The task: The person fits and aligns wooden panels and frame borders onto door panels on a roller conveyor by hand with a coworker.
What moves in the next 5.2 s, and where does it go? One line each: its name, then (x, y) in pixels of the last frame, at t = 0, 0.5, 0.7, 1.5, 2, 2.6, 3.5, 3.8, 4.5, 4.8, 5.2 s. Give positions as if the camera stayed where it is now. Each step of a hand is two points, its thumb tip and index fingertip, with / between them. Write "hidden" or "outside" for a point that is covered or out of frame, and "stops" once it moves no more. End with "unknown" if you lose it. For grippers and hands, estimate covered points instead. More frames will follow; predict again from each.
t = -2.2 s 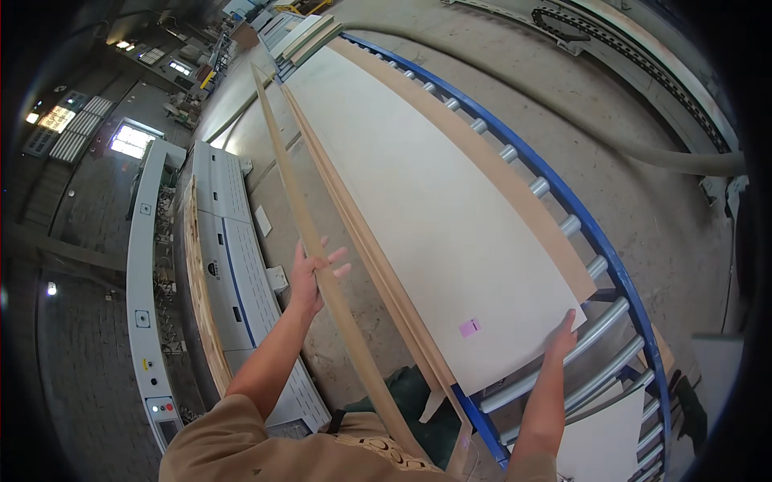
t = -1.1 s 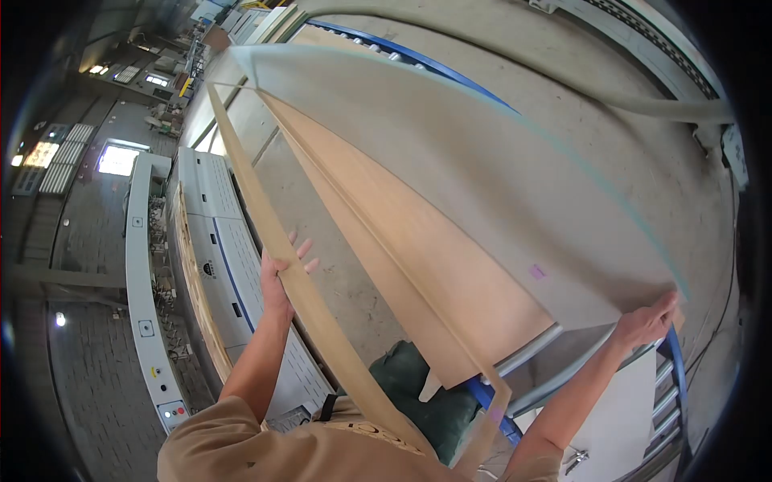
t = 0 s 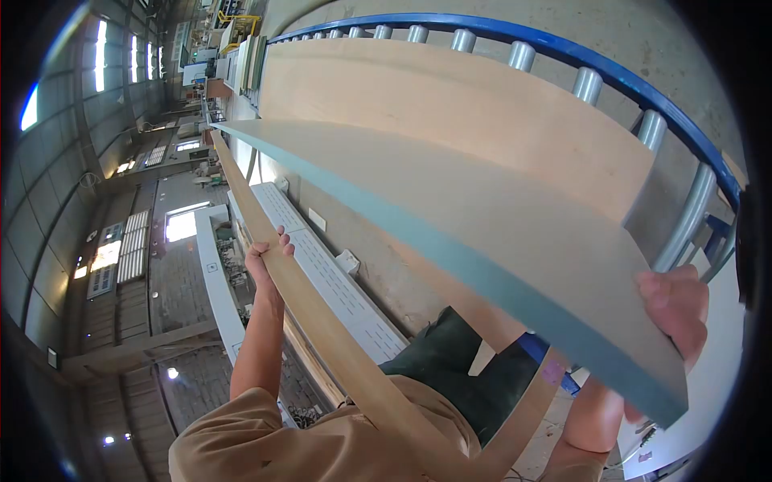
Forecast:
long white door panel: (446, 211) (450, 235) (447, 232) (438, 230) (402, 178) (341, 140) (349, 137) (327, 136) (306, 139) (316, 125) (313, 105)
rectangular wooden frame border: (281, 265) (279, 262) (279, 260) (278, 256) (276, 252) (264, 246) (263, 232) (267, 229) (266, 226) (267, 218) (254, 221)
left hand: (265, 245)/(276, 229) (266, 241)/(281, 228) (267, 239)/(281, 227) (266, 236)/(278, 225) (261, 236)/(270, 225) (259, 236)/(256, 223) (256, 231)/(255, 217) (259, 229)/(260, 217) (260, 227)/(264, 215) (263, 222)/(267, 211) (253, 224)/(254, 213)
right hand: (637, 364)/(657, 303) (620, 335)/(637, 319) (623, 336)/(638, 321) (622, 334)/(634, 321) (611, 408)/(642, 298) (629, 358)/(636, 326) (647, 327)/(646, 321) (623, 373)/(622, 371) (619, 425)/(600, 357) (675, 259)/(630, 286) (643, 171)/(624, 214)

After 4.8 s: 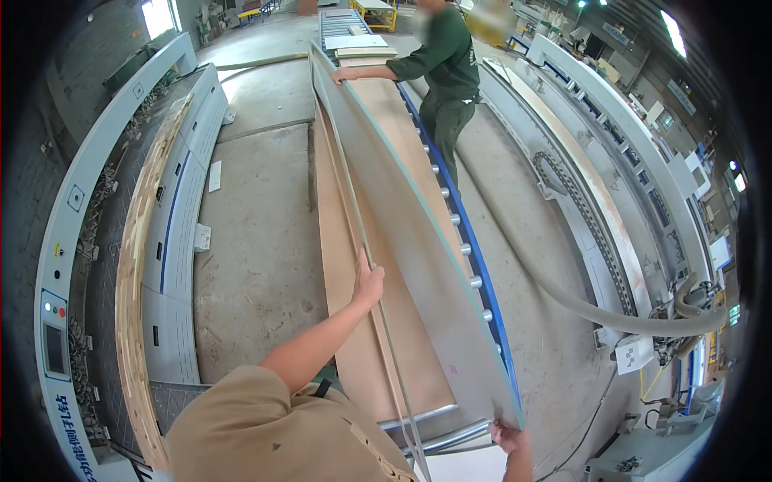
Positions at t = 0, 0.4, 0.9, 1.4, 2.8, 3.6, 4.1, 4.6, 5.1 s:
long white door panel: (410, 235) (423, 226) (440, 233) (448, 242) (398, 234) stops
rectangular wooden frame border: (370, 261) (367, 253) (367, 254) (361, 267) (296, 308) (279, 304) (330, 231) (404, 212) (433, 239)
left hand: (378, 268)/(364, 249) (377, 264)/(362, 241) (377, 264)/(363, 236) (370, 273)/(358, 249) (309, 328)/(307, 320) (295, 285)/(306, 297) (339, 214)/(339, 227) (414, 211)/(399, 218) (403, 235)/(394, 224)
right hand: (519, 412)/(501, 416) (524, 394)/(512, 399) (498, 417)/(488, 418) (493, 416)/(487, 415) (366, 472)/(373, 449) outside outside (422, 460)/(426, 468) (465, 399)/(466, 411)

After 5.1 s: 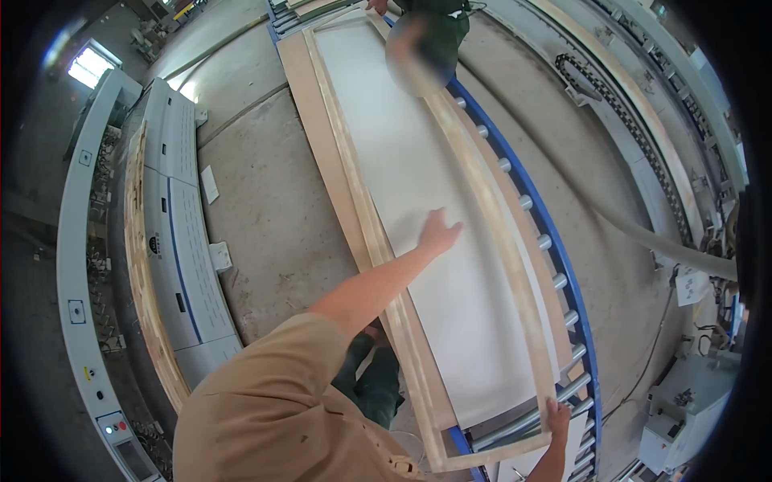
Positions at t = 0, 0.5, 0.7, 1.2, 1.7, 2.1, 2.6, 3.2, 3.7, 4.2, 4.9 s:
rectangular wooden frame border: (489, 205) (511, 219) (534, 223) (451, 229) (403, 239) (432, 299) (441, 319) (447, 317) (444, 319) (443, 312) (387, 231)
left hand: (458, 226)/(439, 209) (445, 255)/(422, 247) (518, 204)/(505, 194) (469, 240)/(462, 229) (415, 253)/(412, 248) (406, 287)/(410, 265) (421, 330)/(445, 328) (425, 321)/(448, 319) (426, 321)/(448, 320) (427, 320)/(448, 317) (424, 327)/(444, 314)
right hand: (550, 401)/(551, 412) (567, 415)/(575, 421) (584, 449)/(589, 454) (509, 443)/(522, 439) (452, 417)/(471, 403) (457, 412)/(481, 408) (490, 413)/(497, 421) (496, 404)/(505, 413) (495, 403)/(502, 413) (496, 402)/(503, 411) (493, 399)/(507, 407)

